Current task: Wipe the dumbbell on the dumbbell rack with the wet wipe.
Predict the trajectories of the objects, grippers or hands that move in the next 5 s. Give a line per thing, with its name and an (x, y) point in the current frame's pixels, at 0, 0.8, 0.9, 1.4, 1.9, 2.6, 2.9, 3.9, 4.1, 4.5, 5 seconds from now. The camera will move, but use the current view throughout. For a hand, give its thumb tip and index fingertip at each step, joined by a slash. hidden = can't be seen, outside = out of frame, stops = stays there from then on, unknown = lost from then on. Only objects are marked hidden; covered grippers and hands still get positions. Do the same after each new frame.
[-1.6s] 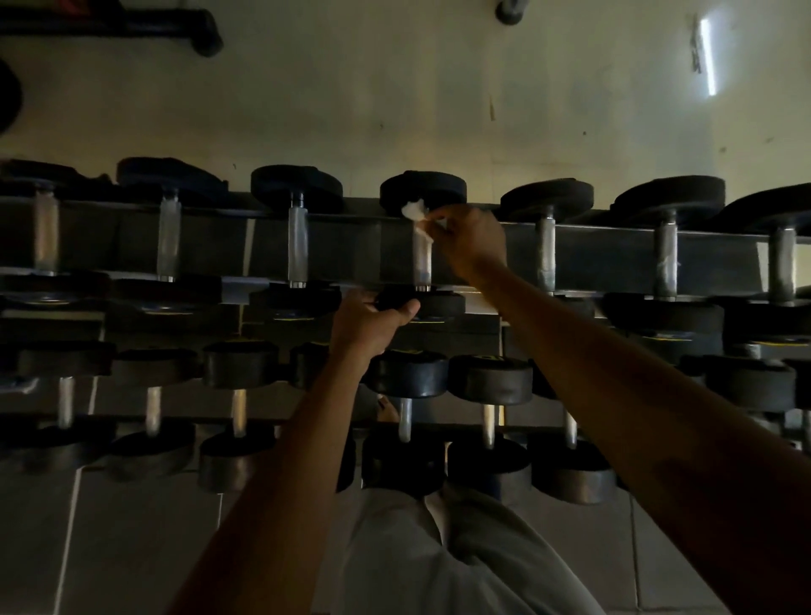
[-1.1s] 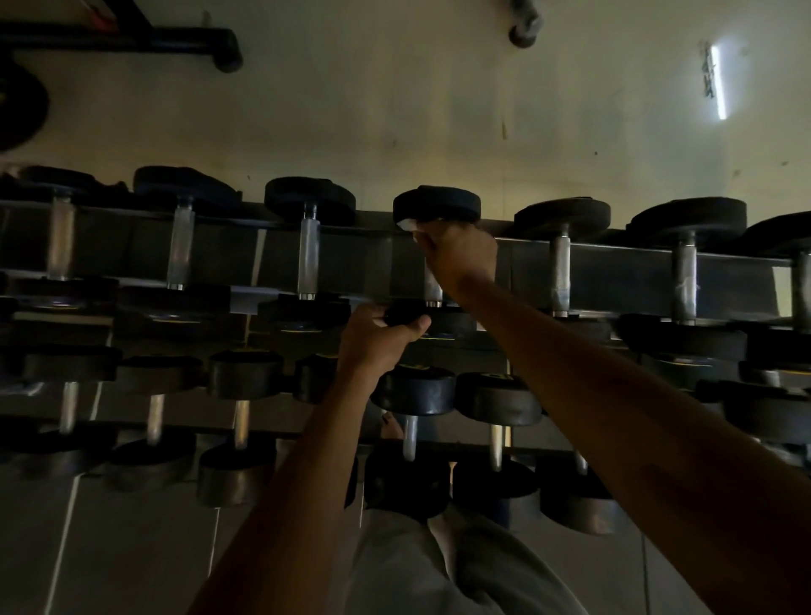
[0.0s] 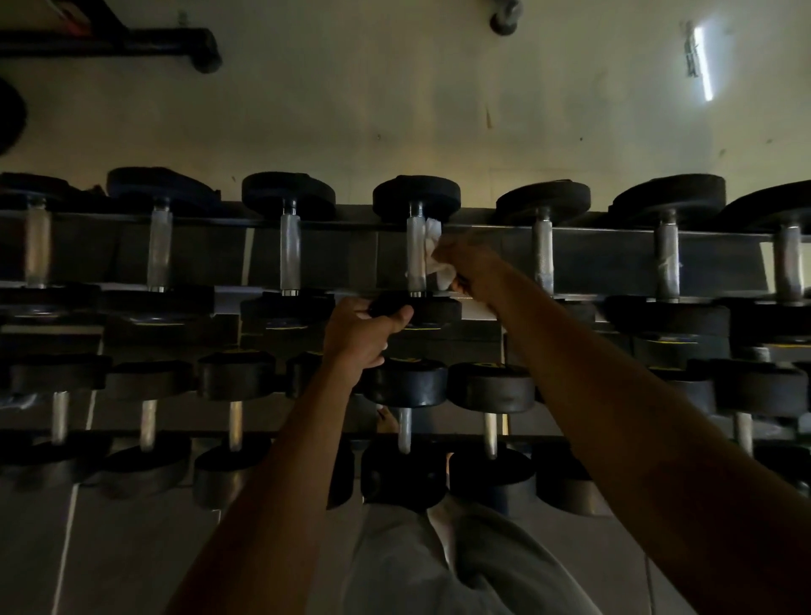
white wet wipe: (437, 257) (389, 217) (384, 219) (386, 242) (404, 249) (429, 259) (434, 274) (450, 245) (445, 239) (420, 218) (426, 220)
left hand: (411, 305)/(390, 305) (408, 308)/(392, 310) (408, 306)/(388, 306) (407, 305)/(382, 304) (406, 306)/(380, 303) (408, 306)/(378, 307) (406, 308)/(376, 307) (465, 314)/(369, 308) (463, 315)/(370, 305) (450, 311)/(393, 307) (463, 315)/(385, 304)
right hand: (438, 255)/(440, 257) (409, 217)/(407, 212) (410, 223)/(401, 208) (410, 238)/(400, 221) (403, 280)/(409, 275) (431, 252)/(423, 231) (432, 251)/(431, 252) (452, 257)/(460, 237) (448, 250)/(453, 230) (427, 221)/(432, 215) (430, 219)/(432, 225)

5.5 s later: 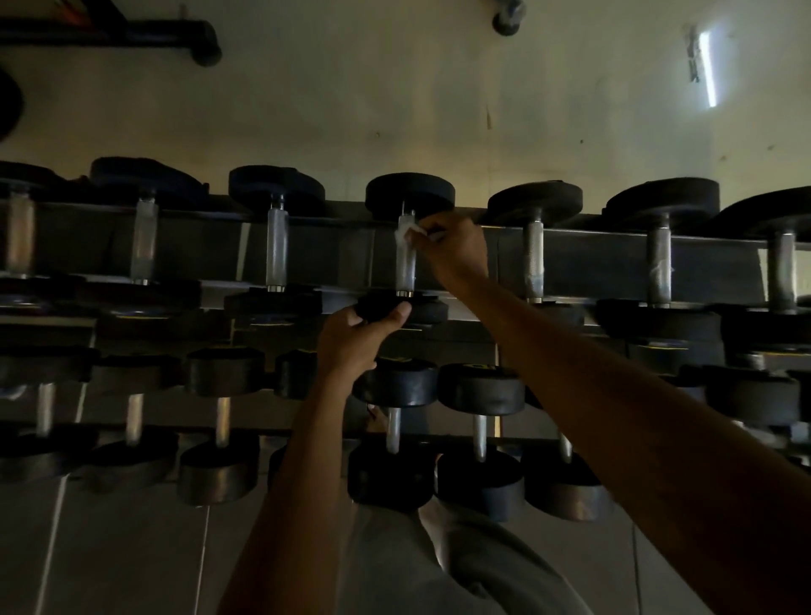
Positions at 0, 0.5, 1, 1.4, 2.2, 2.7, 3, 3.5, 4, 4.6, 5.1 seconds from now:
white wet wipe: (407, 230) (418, 281) (421, 267) (422, 220) (382, 223) (387, 247) (389, 261) (387, 274) (385, 287) (508, 280) (634, 280)
left hand: (405, 303)/(386, 309) (406, 304)/(385, 312) (404, 303)/(384, 311) (405, 305)/(384, 310) (403, 304)/(379, 310) (406, 304)/(380, 311) (404, 306)/(378, 312) (404, 306)/(379, 313) (406, 306)/(378, 313) (428, 318)/(391, 298) (562, 358)/(539, 347)
right hand: (412, 233)/(415, 231) (416, 283)/(422, 281) (424, 272)/(430, 276) (423, 211)/(431, 233) (397, 218)/(389, 207) (399, 237)/(386, 234) (396, 248)/(387, 253) (392, 287)/(391, 285) (402, 282)/(393, 282) (519, 277)/(515, 273) (640, 269)/(643, 277)

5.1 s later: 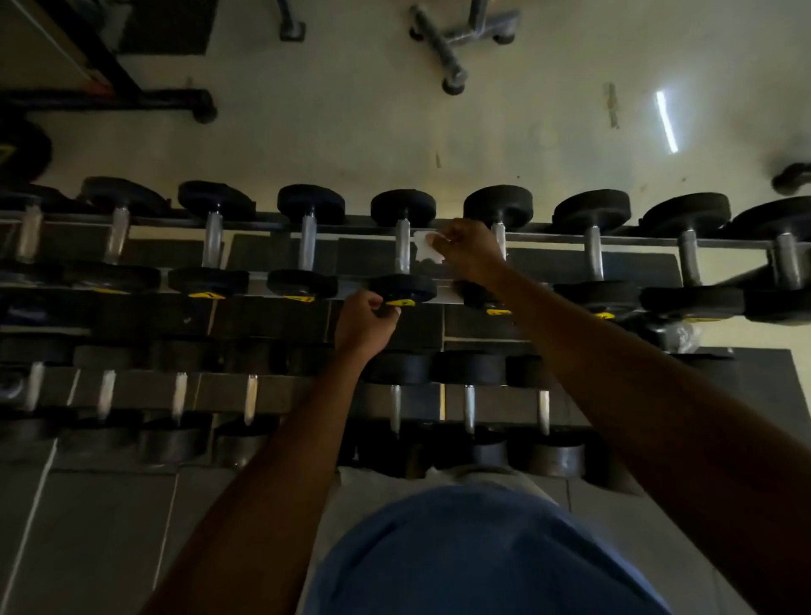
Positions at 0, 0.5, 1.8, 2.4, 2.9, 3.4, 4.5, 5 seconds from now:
white wet wipe: (430, 246) (429, 245) (407, 264) (412, 267) (416, 270) (401, 263) (390, 225) (402, 224)
left hand: (399, 308)/(386, 303) (405, 280)/(378, 282) (404, 284)/(375, 285) (402, 285)/(380, 284) stops
right hand: (431, 238)/(436, 244) (428, 223)/(427, 235) (406, 269)/(400, 256) (385, 268)/(390, 257) (421, 274)/(418, 266) (403, 262)/(407, 258) (393, 223)/(397, 224) (413, 216)/(413, 224)

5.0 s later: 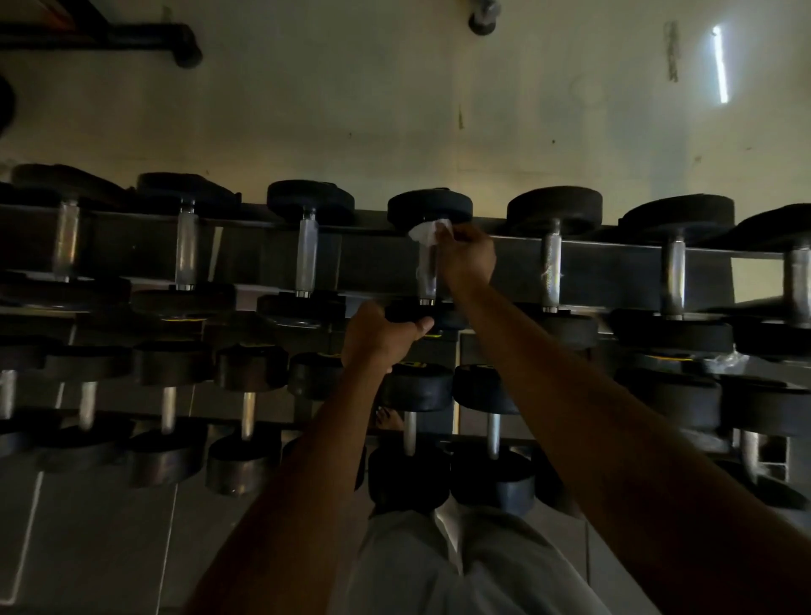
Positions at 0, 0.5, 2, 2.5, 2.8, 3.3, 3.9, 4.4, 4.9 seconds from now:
white wet wipe: (428, 233) (443, 241) (407, 242) (408, 270) (405, 293) (449, 242) (432, 234) (426, 237) (426, 282)
left hand: (430, 317)/(402, 318) (428, 322)/(403, 323) (427, 319)/(401, 316) (426, 318)/(400, 316) (428, 317)/(406, 319) (480, 325)/(380, 319) (474, 320)/(391, 312) (459, 322)/(406, 318) (429, 322)/(402, 328)
right hand: (443, 223)/(442, 233) (442, 235)/(441, 243) (412, 236)/(417, 232) (410, 265)/(407, 258) (413, 290)/(414, 287) (460, 240)/(457, 239) (444, 229)/(442, 224) (435, 230)/(434, 232) (425, 280)/(427, 279)

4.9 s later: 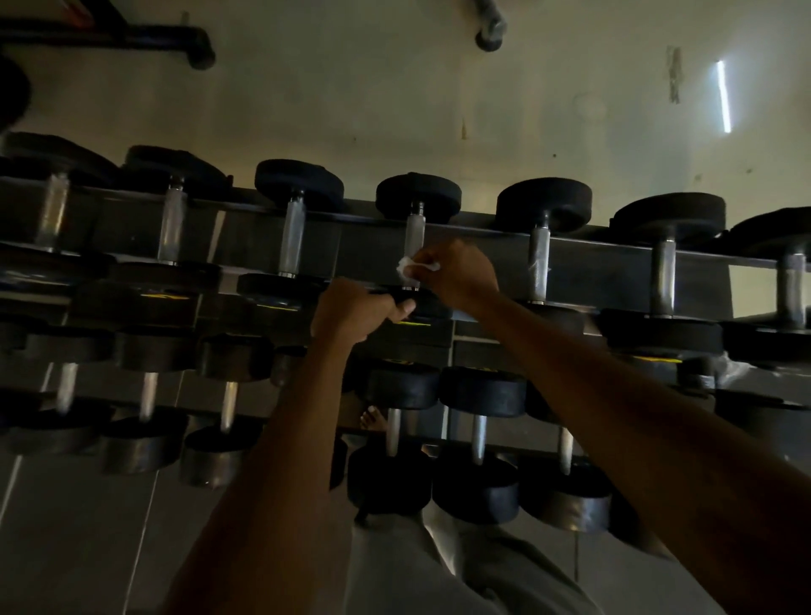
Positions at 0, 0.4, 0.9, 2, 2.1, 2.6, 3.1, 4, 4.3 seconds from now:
white wet wipe: (411, 269) (416, 274) (426, 278) (395, 227) (394, 231) (387, 279) (517, 277) (557, 286) (537, 287)
left hand: (411, 308)/(384, 312) (408, 308)/(380, 311) (408, 308)/(380, 314) (416, 302)/(382, 316) (415, 302)/(384, 315) (410, 309)/(383, 315) (487, 313)/(460, 303) (558, 315)/(500, 304) (556, 317)/(503, 314)
right hand: (409, 266)/(412, 266) (423, 271)/(428, 278) (431, 286)/(436, 294) (398, 223)/(402, 224) (396, 224)/(405, 227) (393, 275)/(399, 270) (520, 271)/(524, 276) (552, 288)/(552, 283) (531, 293)/(534, 281)

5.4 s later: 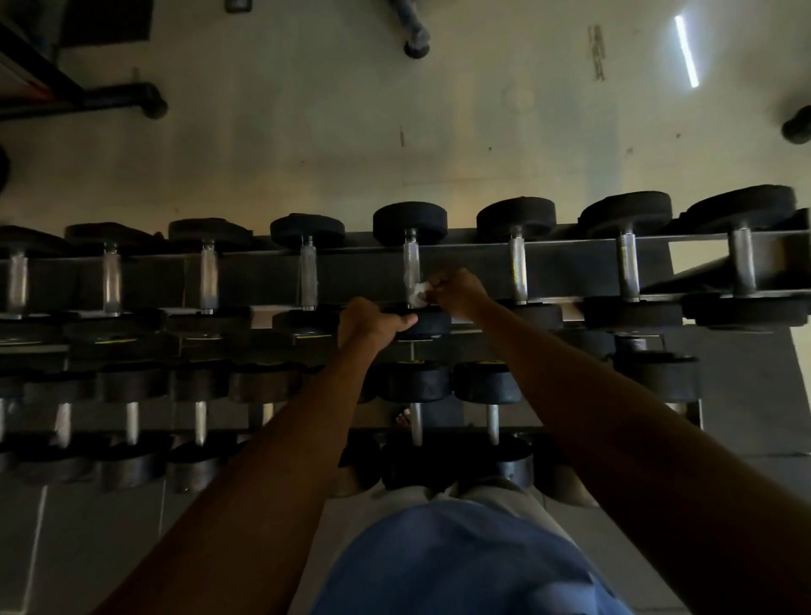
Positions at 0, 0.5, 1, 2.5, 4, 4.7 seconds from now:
white wet wipe: (419, 293) (408, 290) (404, 249) (426, 248) (393, 256) (395, 279)
right hand: (428, 296)/(430, 291) (410, 282)/(412, 276) (416, 242)/(419, 240) (416, 245)/(420, 266) (397, 253)/(399, 251) (397, 282)/(402, 277)

